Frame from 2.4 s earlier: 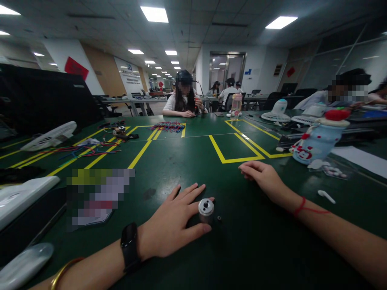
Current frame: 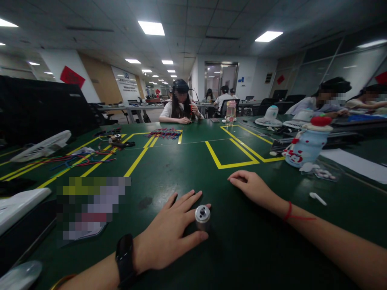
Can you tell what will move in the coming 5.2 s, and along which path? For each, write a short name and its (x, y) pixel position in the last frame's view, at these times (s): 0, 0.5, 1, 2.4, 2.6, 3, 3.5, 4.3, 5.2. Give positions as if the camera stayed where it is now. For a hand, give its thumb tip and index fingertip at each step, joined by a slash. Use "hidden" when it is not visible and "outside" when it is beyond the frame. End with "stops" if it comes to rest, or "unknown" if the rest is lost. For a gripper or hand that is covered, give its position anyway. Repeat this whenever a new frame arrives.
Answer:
small dark metal nut: (203, 211) (201, 212) hidden (230, 222) (224, 215) (214, 204) (202, 210) (198, 210) (214, 215)
left hand: (205, 237)/(212, 206) (204, 238)/(213, 209) (213, 246)/(209, 202) (220, 227)/(219, 201) (217, 227)/(221, 200) (209, 230)/(214, 213) (203, 231)/(207, 214) (199, 230)/(206, 213) (207, 225)/(212, 212)
right hand: (231, 179)/(228, 180) (204, 216)/(200, 213) (226, 221)/(225, 220) (268, 245)/(255, 241) (236, 234)/(230, 223) (219, 207)/(216, 205) (223, 181)/(220, 181) (199, 216)/(197, 213) (222, 218)/(216, 213)

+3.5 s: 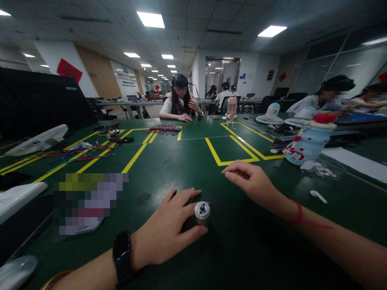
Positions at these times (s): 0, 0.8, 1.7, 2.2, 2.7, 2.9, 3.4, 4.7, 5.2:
small dark metal nut: (203, 207) (198, 207) (216, 212) (224, 215) (213, 199) (208, 207) (226, 215) stops
left hand: (203, 230)/(208, 211) (198, 229)/(206, 210) (208, 224)/(213, 209) (210, 224)/(218, 204) (210, 227)/(214, 212) (209, 227)/(217, 212) (213, 226)/(219, 208) (211, 222)/(216, 206) (217, 225)/(223, 207)
right hand: (227, 174)/(223, 174) (200, 214)/(196, 211) (225, 217)/(218, 211) (240, 176)/(237, 175) (218, 203)/(213, 197) (215, 211)/(206, 208) (241, 174)/(236, 172) (234, 183)/(230, 181) (244, 178)/(241, 177)

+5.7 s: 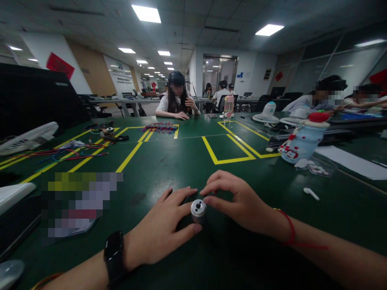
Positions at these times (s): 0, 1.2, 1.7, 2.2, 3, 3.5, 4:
small dark metal nut: (203, 197) (205, 205) (220, 213) (219, 214) (208, 195) (198, 204) (198, 204)
left hand: (197, 227)/(204, 211) (203, 227)/(209, 210) (205, 226)/(211, 212) (203, 224)/(209, 210) (196, 228)/(202, 213) (189, 230)/(197, 213) (199, 229)/(207, 210)
right hand: (207, 201)/(202, 196) (217, 203)/(211, 196) (223, 218)/(219, 212) (232, 181)/(229, 182) (212, 198)/(206, 196) (200, 206)/(190, 197) (236, 166)/(234, 169)

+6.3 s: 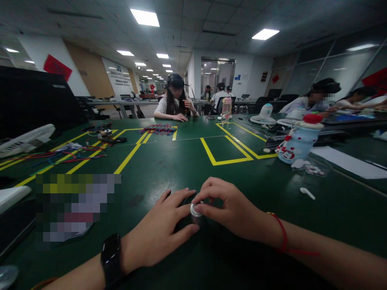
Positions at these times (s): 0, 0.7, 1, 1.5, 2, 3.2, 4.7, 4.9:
small dark metal nut: (195, 205) (203, 202) (198, 203) (201, 209) (205, 214) stops
left hand: (195, 227)/(204, 209) (201, 225)/(208, 208) (198, 224)/(206, 204) (200, 220)/(207, 204) (183, 222)/(192, 206) (174, 226)/(183, 208) (190, 223)/(197, 208) (183, 222)/(192, 206)
right hand: (199, 209)/(194, 206) (223, 186)/(221, 187) (200, 205)/(197, 202) (221, 217)/(218, 213) (210, 199)/(208, 196) (213, 167)/(213, 173) (219, 177)/(216, 177) (221, 166)/(220, 168)

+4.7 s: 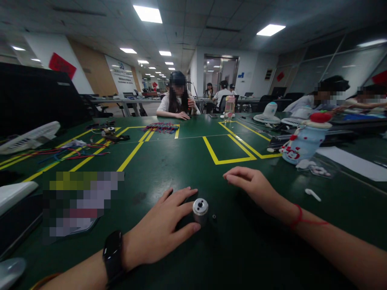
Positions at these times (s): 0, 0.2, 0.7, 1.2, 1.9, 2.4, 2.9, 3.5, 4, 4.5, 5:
small dark metal nut: (214, 217) (214, 217) (205, 208) (195, 200) (203, 204) (203, 204) (209, 192) (225, 215) (225, 215) (196, 210) (206, 205)
left hand: (197, 227)/(204, 211) (189, 226)/(198, 209) (187, 228)/(196, 211) (192, 225)/(200, 210) (201, 224)/(207, 209) (198, 223)/(206, 206) (202, 224)/(208, 210) (210, 223)/(218, 207) (206, 224)/(212, 206) (199, 227)/(207, 209) (203, 228)/(211, 210)
right hand: (228, 177)/(224, 177) (229, 166)/(227, 168) (206, 216)/(204, 214) (197, 203)/(195, 201) (233, 169)/(230, 172) (205, 205)/(201, 197) (214, 198)/(211, 195) (233, 211)/(226, 203) (232, 197)/(230, 194) (202, 214)/(198, 209) (220, 206)/(204, 204)

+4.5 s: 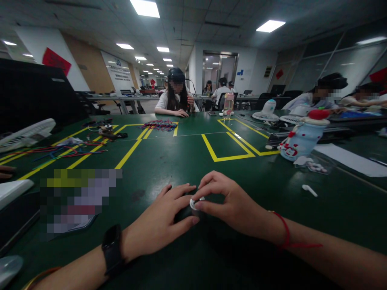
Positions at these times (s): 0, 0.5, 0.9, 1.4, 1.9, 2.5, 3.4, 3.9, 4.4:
small dark metal nut: (193, 202) (203, 198) (203, 198) (196, 199) (194, 198) (192, 197) (192, 197) (192, 197) (211, 199)
left hand: (196, 219)/(204, 201) (200, 220)/(208, 201) (206, 215)/(213, 198) (196, 220)/(204, 201) unknown
right hand: (199, 204)/(194, 199) (218, 196)/(201, 194) (247, 165)/(238, 163) (200, 198)/(197, 195) (212, 207)/(208, 205) (223, 183)/(221, 179) (193, 182)/(192, 184) (209, 180)/(206, 178) (218, 198)/(216, 196)

